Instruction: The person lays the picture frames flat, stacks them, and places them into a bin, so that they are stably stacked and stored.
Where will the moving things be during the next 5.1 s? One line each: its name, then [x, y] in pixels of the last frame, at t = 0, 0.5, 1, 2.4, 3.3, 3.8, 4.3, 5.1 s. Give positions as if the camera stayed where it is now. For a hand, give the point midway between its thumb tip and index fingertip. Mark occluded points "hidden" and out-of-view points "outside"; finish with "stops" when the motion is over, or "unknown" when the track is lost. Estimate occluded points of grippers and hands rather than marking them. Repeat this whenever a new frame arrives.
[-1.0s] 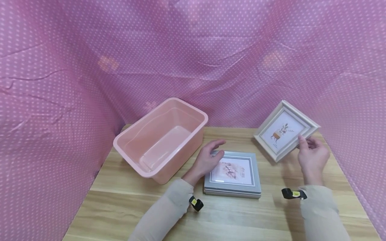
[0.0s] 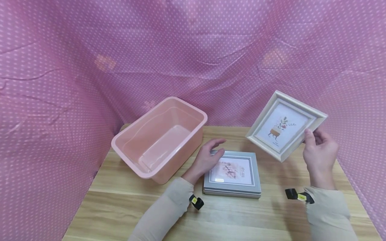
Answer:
cream picture frame with potted plant print: [284, 126] [277, 126] [267, 128] [252, 138] [245, 142] stops
left hand: [222, 144] [222, 141] [222, 138] [220, 139] [217, 142] [218, 146] [218, 153] [213, 165]
right hand: [305, 128] [299, 125] [289, 125] [274, 130] [265, 134] stops

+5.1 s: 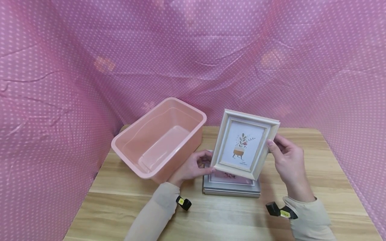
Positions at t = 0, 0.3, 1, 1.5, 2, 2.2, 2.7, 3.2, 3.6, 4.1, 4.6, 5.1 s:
cream picture frame with potted plant print: [244, 144] [244, 144] [242, 143] [243, 143] [243, 144] [243, 144] [242, 145] [240, 148] [239, 151] [238, 154] [236, 158] [235, 162]
left hand: [212, 165] [212, 165] [206, 158] [205, 157] [204, 154] [203, 151] [201, 146] [200, 146] [199, 146] [201, 147] [202, 148] [203, 149]
right hand: [264, 136] [265, 136] [273, 133] [277, 134] [280, 140] [281, 143] [279, 149] [275, 156] [274, 162] [271, 169] [265, 178] [261, 184]

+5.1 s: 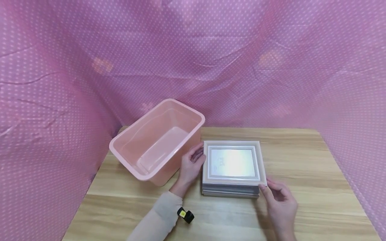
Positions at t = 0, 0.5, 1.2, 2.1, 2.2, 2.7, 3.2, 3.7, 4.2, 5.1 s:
cream picture frame with potted plant print: [233, 163] [232, 165] [231, 168] stops
left hand: [202, 150] [203, 154] [203, 157] [202, 160] [200, 159] [196, 155] [199, 157] [200, 158] unknown
right hand: [260, 184] [258, 186] [255, 189] [258, 186] [261, 182] [263, 161] [258, 158] [256, 159] [257, 161] [251, 162]

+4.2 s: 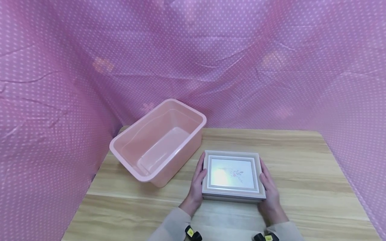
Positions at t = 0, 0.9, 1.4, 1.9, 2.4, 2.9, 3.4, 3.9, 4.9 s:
cream picture frame with potted plant print: [233, 173] [232, 172] [232, 171] [234, 170] [233, 167] [231, 162] [229, 152] [221, 139] [199, 123]
stack of silver picture frames: [233, 199] [233, 199] [232, 200] [234, 199] [234, 197] [232, 194] [230, 186] [224, 174] [206, 159]
right hand: [258, 163] [253, 165] [253, 165] [254, 163] [255, 160] [253, 155] [251, 144] [245, 127] [222, 107]

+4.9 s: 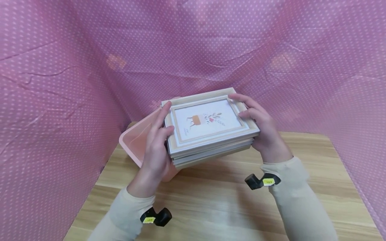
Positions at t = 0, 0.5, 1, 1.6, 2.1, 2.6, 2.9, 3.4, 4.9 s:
cream picture frame with potted plant print: [207, 120] [191, 117] [176, 117] [166, 117] [161, 120] [161, 123] [161, 125] [163, 125] [171, 143]
stack of silver picture frames: [213, 155] [200, 149] [186, 148] [179, 145] [174, 144] [174, 144] [175, 144] [176, 144] hidden
left hand: [168, 115] [153, 115] [140, 118] [133, 120] [138, 126] [141, 130] [142, 131] [145, 131] [150, 133]
right hand: [229, 106] [213, 101] [195, 100] [183, 98] [175, 100] [172, 105] [172, 108] [173, 109] [173, 117]

